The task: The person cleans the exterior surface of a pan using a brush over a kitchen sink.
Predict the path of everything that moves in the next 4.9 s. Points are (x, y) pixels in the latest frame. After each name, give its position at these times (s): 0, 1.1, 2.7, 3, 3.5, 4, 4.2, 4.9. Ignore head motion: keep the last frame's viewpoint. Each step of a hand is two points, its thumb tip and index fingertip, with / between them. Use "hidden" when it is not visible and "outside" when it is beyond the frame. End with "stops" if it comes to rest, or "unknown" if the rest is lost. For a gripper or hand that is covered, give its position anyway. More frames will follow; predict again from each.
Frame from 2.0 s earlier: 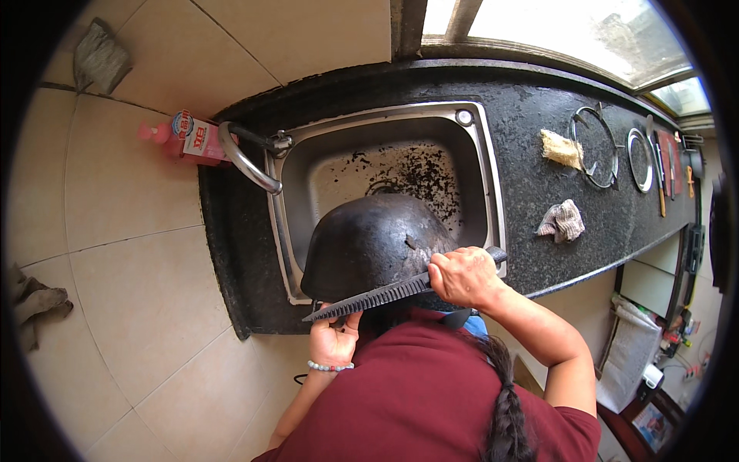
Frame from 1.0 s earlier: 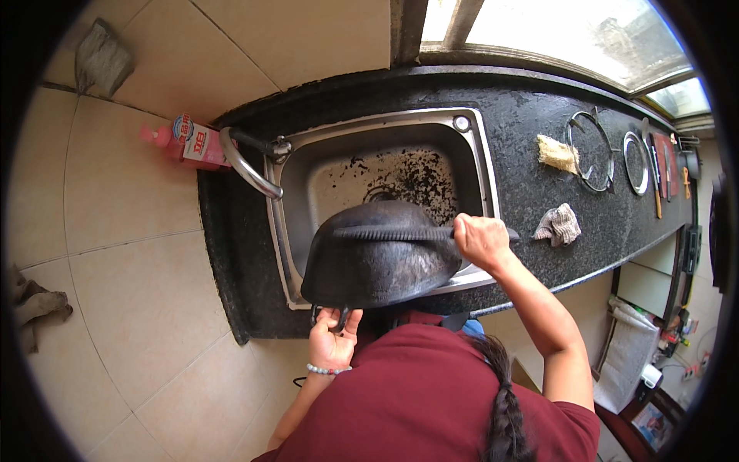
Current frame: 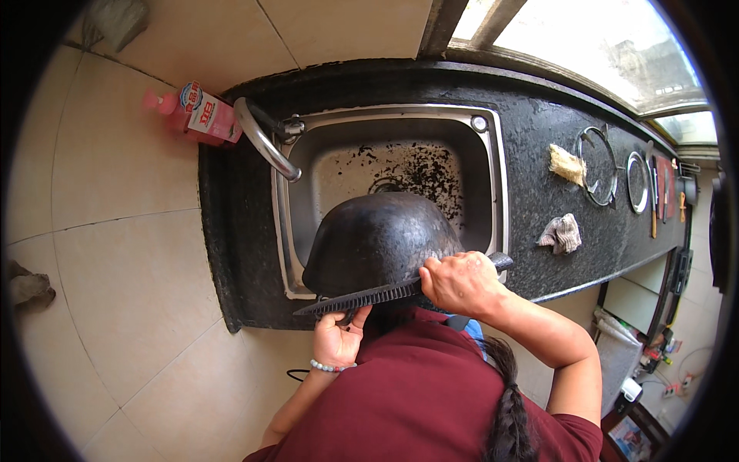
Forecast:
long serrated knife-like scraper: (398, 290) (421, 252) (416, 250) (411, 289) (412, 267) (415, 232) (421, 235) (406, 283)
left hand: (342, 310)/(338, 298) (346, 307)/(344, 289) (346, 307)/(344, 286) (342, 305)/(338, 295) (340, 298)/(338, 284) (337, 298)/(337, 280) (337, 297)/(338, 277) (333, 309)/(336, 285)
right hand: (423, 271)/(440, 277) (452, 235)/(463, 245) (449, 236)/(460, 245) (443, 267)/(455, 273) (440, 248)/(454, 255) (461, 226)/(472, 234) (461, 247)/(472, 249) (434, 265)/(448, 263)

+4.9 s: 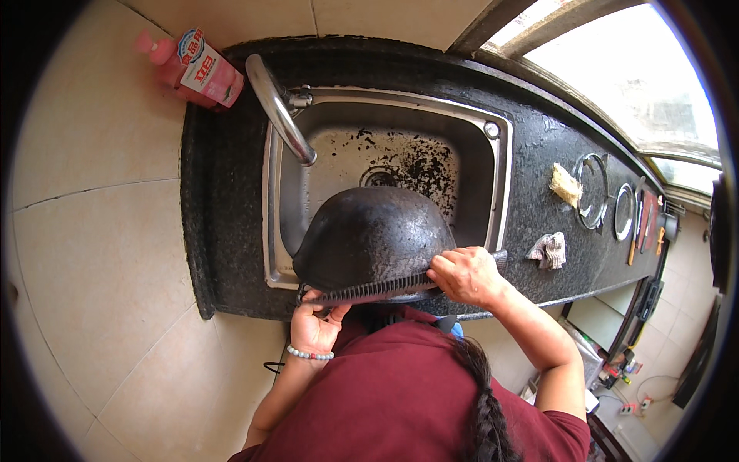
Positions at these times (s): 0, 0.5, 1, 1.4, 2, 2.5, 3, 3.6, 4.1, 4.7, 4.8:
long serrated knife-like scraper: (401, 284) (404, 279) (404, 278) (404, 282) (428, 269) (414, 281) (420, 272) (414, 270) (401, 276) (396, 273) (392, 275)
left hand: (319, 303)/(323, 278) (320, 307)/(324, 281) (321, 305)/(327, 281) (321, 307)/(325, 282) (320, 301)/(326, 275) (320, 302)/(325, 278) (322, 299)/(328, 276) (329, 301)/(333, 278) (333, 302)/(337, 280) stops
right hand: (432, 269)/(446, 268) (435, 269)/(449, 269) (434, 264)/(449, 264) (434, 269)/(450, 268) (456, 264)/(468, 265) (445, 270)/(459, 269) (449, 265)/(463, 266) (441, 266)/(456, 266) (431, 265)/(448, 264) (420, 267)/(437, 266) (418, 267)/(435, 266)

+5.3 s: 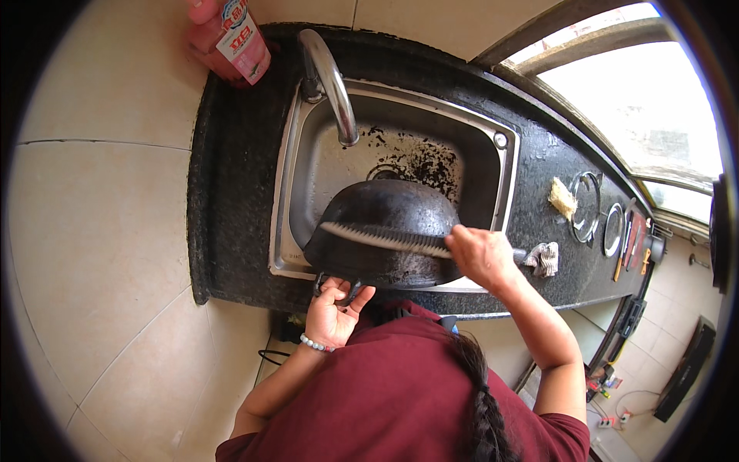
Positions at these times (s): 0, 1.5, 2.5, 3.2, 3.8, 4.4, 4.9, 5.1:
long serrated knife-like scraper: (420, 244) (446, 246) (434, 254) (432, 249) (425, 254) (431, 251) (423, 261) (431, 248)
left hand: (341, 292)/(346, 268) (294, 273)/(300, 270) (304, 277)/(305, 273) stops
right hand: (447, 240)/(463, 245) (465, 249)/(466, 251) (446, 253)/(454, 254) (449, 248)/(456, 249) (449, 250)/(457, 251) (451, 250)/(458, 250) (450, 250)/(459, 251) (452, 244)/(460, 245)

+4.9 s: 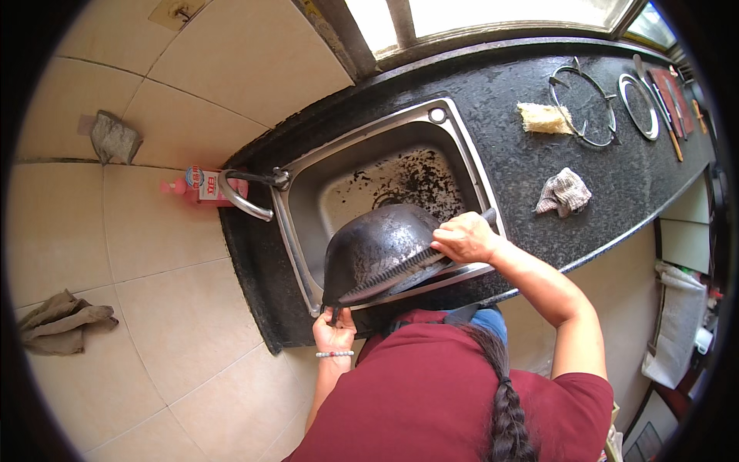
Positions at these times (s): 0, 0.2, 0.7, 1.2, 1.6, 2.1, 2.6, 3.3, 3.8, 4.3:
long serrated knife-like scraper: (412, 263) (415, 250) (413, 259) (411, 230) (407, 244) (413, 227) (412, 235) (405, 249) (403, 234) (400, 224)
right hand: (434, 243)/(447, 239) (433, 236)/(446, 233) (430, 240)/(443, 236) (426, 226)/(440, 225) (424, 230)/(438, 229) (425, 223)/(438, 223) (428, 227)/(441, 225) (420, 231)/(434, 228) (413, 225)/(428, 221) (407, 220)/(421, 217)

